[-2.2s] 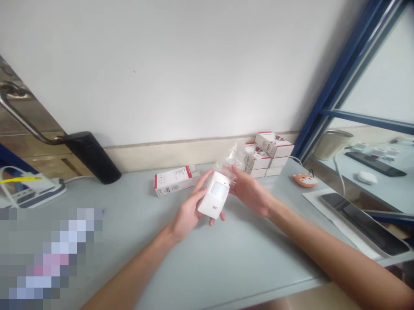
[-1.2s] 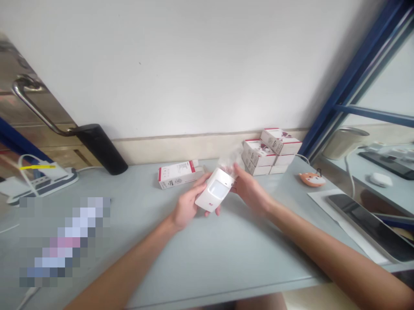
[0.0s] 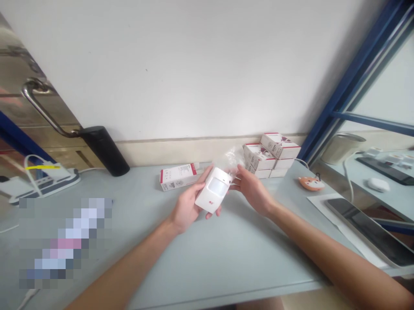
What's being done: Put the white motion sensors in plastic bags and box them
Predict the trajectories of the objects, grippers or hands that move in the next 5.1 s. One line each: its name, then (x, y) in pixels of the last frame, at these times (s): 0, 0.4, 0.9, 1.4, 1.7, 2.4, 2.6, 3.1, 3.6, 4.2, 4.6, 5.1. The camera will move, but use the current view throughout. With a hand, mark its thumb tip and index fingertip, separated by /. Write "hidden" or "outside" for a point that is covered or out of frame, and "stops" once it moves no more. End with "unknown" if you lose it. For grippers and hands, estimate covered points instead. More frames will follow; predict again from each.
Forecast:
white motion sensor: (213, 190) (210, 189) (212, 192) (217, 186) (215, 185) (214, 188) (215, 190) (214, 188) (216, 186) (217, 185) (213, 189) (203, 177)
clear plastic bag: (230, 162) (231, 163) (225, 163) (224, 164) (220, 168) (221, 172) (217, 170) (210, 174) (214, 177) (217, 183) (212, 186) (204, 177)
left hand: (205, 182)/(210, 167) (204, 182)/(209, 167) (207, 183)/(213, 173) (216, 184)/(219, 176) (211, 185)/(215, 171) (201, 173)/(208, 171) (207, 176)/(211, 173) (205, 183)/(207, 174) (216, 199)/(218, 182) (221, 201)/(220, 184) (215, 186)/(214, 183) (200, 172)/(201, 171)
right hand: (238, 164)/(224, 174) (229, 175)/(220, 183) (229, 177)/(215, 185) (222, 186)/(217, 180) (219, 191)/(215, 185) (221, 187)/(216, 177) (220, 189)/(215, 182) (219, 195)/(216, 189) (219, 196)/(217, 184) (220, 197)/(216, 186) (217, 200)/(216, 194) (226, 183)/(225, 184)

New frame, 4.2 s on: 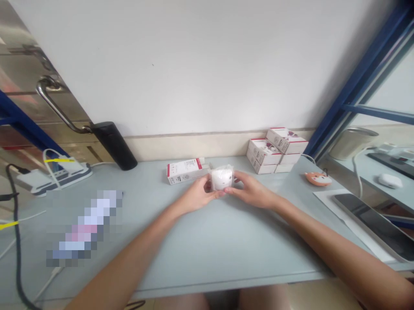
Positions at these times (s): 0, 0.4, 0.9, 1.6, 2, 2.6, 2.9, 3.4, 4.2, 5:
white motion sensor: (222, 179) (218, 183) (208, 171) (204, 170) (213, 175) (218, 181) (219, 181) (217, 188) (222, 181) (214, 184)
clear plastic bag: (222, 177) (217, 180) (209, 171) (205, 170) (214, 175) (220, 180) (220, 181) (217, 189) (222, 181) (214, 184)
left hand: (226, 194)/(225, 178) (220, 180)/(219, 177) (205, 166)/(206, 165) (203, 166)/(202, 164) (212, 170)/(207, 162) (218, 189)/(221, 171) (221, 191)/(221, 170) (213, 174)/(227, 181) (225, 188)/(220, 172) (203, 167)/(210, 184)
right hand: (225, 190)/(221, 180) (222, 194)/(221, 187) (231, 176)/(230, 178) (234, 169)/(238, 169) (227, 177)/(230, 177) (232, 172)/(228, 173) (232, 175)/(230, 175) (233, 172)/(234, 178) (232, 173)/(235, 181) (231, 188)/(226, 179)

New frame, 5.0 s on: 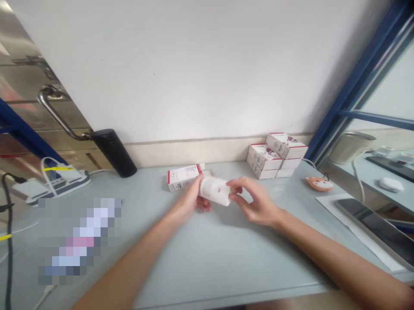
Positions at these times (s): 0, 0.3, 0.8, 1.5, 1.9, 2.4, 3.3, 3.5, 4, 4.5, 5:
white motion sensor: (215, 190) (215, 198) (220, 191) (239, 170) (238, 173) (239, 169) (235, 167) (228, 172) hidden hidden hidden
clear plastic bag: (215, 190) (215, 196) (220, 191) (239, 170) (238, 173) (239, 168) (236, 165) (228, 171) hidden hidden hidden
white and red carton: (184, 177) (184, 177) (184, 177) (195, 175) (214, 187) (214, 184) (215, 185) (214, 184) (212, 178) (216, 181) (224, 187)
small white mounting bracket: hidden hidden hidden hidden hidden hidden (270, 153) (270, 153) (267, 159) (258, 151) (227, 181)
left hand: (204, 173)/(212, 190) (213, 174)/(211, 185) (208, 174)/(216, 181) (200, 184)/(201, 166) (217, 192)/(217, 173) (217, 189)/(215, 170) (220, 191)/(213, 171) (223, 191)/(211, 170) (219, 189)/(202, 168) (214, 189)/(216, 179) (225, 200)/(227, 187)
right hand: (234, 194)/(228, 185) (224, 213)/(217, 182) (228, 204)/(212, 185) (231, 182)/(241, 159) (231, 184)/(238, 162) (233, 183)/(239, 161) (236, 180)/(243, 157) (233, 187)/(227, 170) (263, 157)/(261, 149) (259, 163)/(259, 158) (230, 187)/(235, 188)

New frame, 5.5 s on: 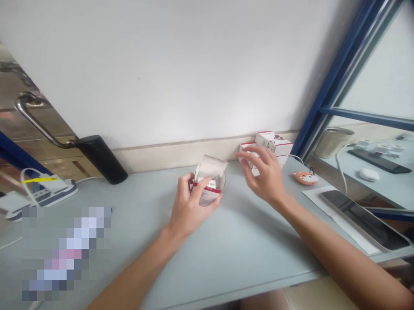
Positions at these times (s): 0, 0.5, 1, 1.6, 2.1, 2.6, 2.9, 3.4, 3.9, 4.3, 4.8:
white and red carton: (208, 186) (206, 188) (206, 185) (206, 184) (212, 185) (213, 186) (214, 187) (215, 186) (208, 186) (211, 193) (211, 194)
small packet of screws: hidden hidden (257, 151) (255, 149) (221, 184) (220, 185) hidden hidden hidden hidden hidden
left hand: (214, 193)/(211, 181) (212, 192)/(206, 186) (213, 192)/(206, 183) (212, 193)/(206, 184) (216, 194)/(214, 181) (216, 194)/(215, 185) (217, 195)/(215, 188) (218, 196)/(220, 188) (215, 192)/(205, 178) (219, 195)/(209, 181) (218, 196)/(207, 182)
right hand: (245, 163)/(237, 155) (259, 155)/(257, 155) (264, 155)/(258, 150) (259, 154)/(251, 148) (227, 191)/(220, 185) (225, 183)/(224, 185) (227, 181)/(224, 177) (225, 181)/(225, 177) (224, 186)/(218, 174) (224, 184)/(222, 181) (225, 185)/(223, 185)

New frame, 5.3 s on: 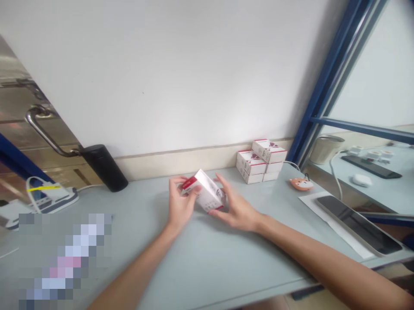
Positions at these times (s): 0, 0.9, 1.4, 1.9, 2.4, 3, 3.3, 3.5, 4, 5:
white and red carton: (205, 191) (187, 185) (183, 178) (184, 177) stops
white and red carton: (250, 163) (250, 163) (250, 163) (249, 158) (250, 161) (211, 180) (213, 182) (215, 182) (230, 190) (215, 186)
left hand: (199, 186)/(190, 182) (178, 186)/(185, 178) (183, 191)/(185, 176) (184, 191)/(189, 182) (190, 193)/(197, 190) (209, 179)/(199, 173) (216, 195)/(199, 176) (217, 200)/(204, 179) (221, 203)/(228, 196) (213, 197)/(211, 191)
right hand: (213, 211)/(214, 177) (191, 201)/(184, 189) (185, 192)/(180, 179) (243, 168)/(240, 155) (249, 169)/(243, 158) (221, 172)/(218, 172) (218, 174)/(218, 170) (225, 166)/(224, 175) (221, 176)/(217, 174) (226, 179)/(214, 179)

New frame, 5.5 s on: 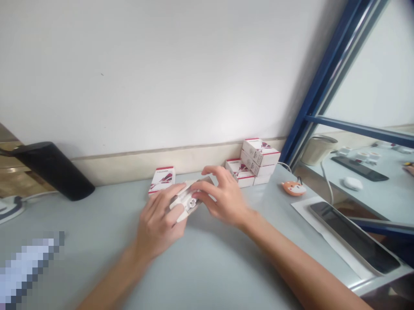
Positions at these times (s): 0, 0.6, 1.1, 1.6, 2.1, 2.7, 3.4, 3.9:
white and red carton: (183, 204) (181, 200) (180, 192) (182, 193) (188, 198) (183, 195) (187, 193) (192, 195)
small white mounting bracket: (189, 202) (189, 200) (219, 158) hidden hidden hidden hidden hidden
small packet of screws: hidden hidden (193, 187) (193, 188) (194, 190) (196, 192) (243, 163) hidden
left hand: (185, 203)/(185, 211) (186, 202)/(188, 201) (185, 198)/(179, 194) (185, 199)/(180, 195) (185, 204)/(189, 200) (186, 202)/(185, 197) (187, 201)/(188, 196) (186, 204)/(191, 200)
right hand: (197, 192)/(192, 190) (199, 194)/(189, 189) (226, 165)/(224, 165) (244, 169)/(242, 169) (211, 194)/(193, 194) (207, 188)/(194, 188) (245, 163)/(242, 164) (219, 175)/(212, 173)

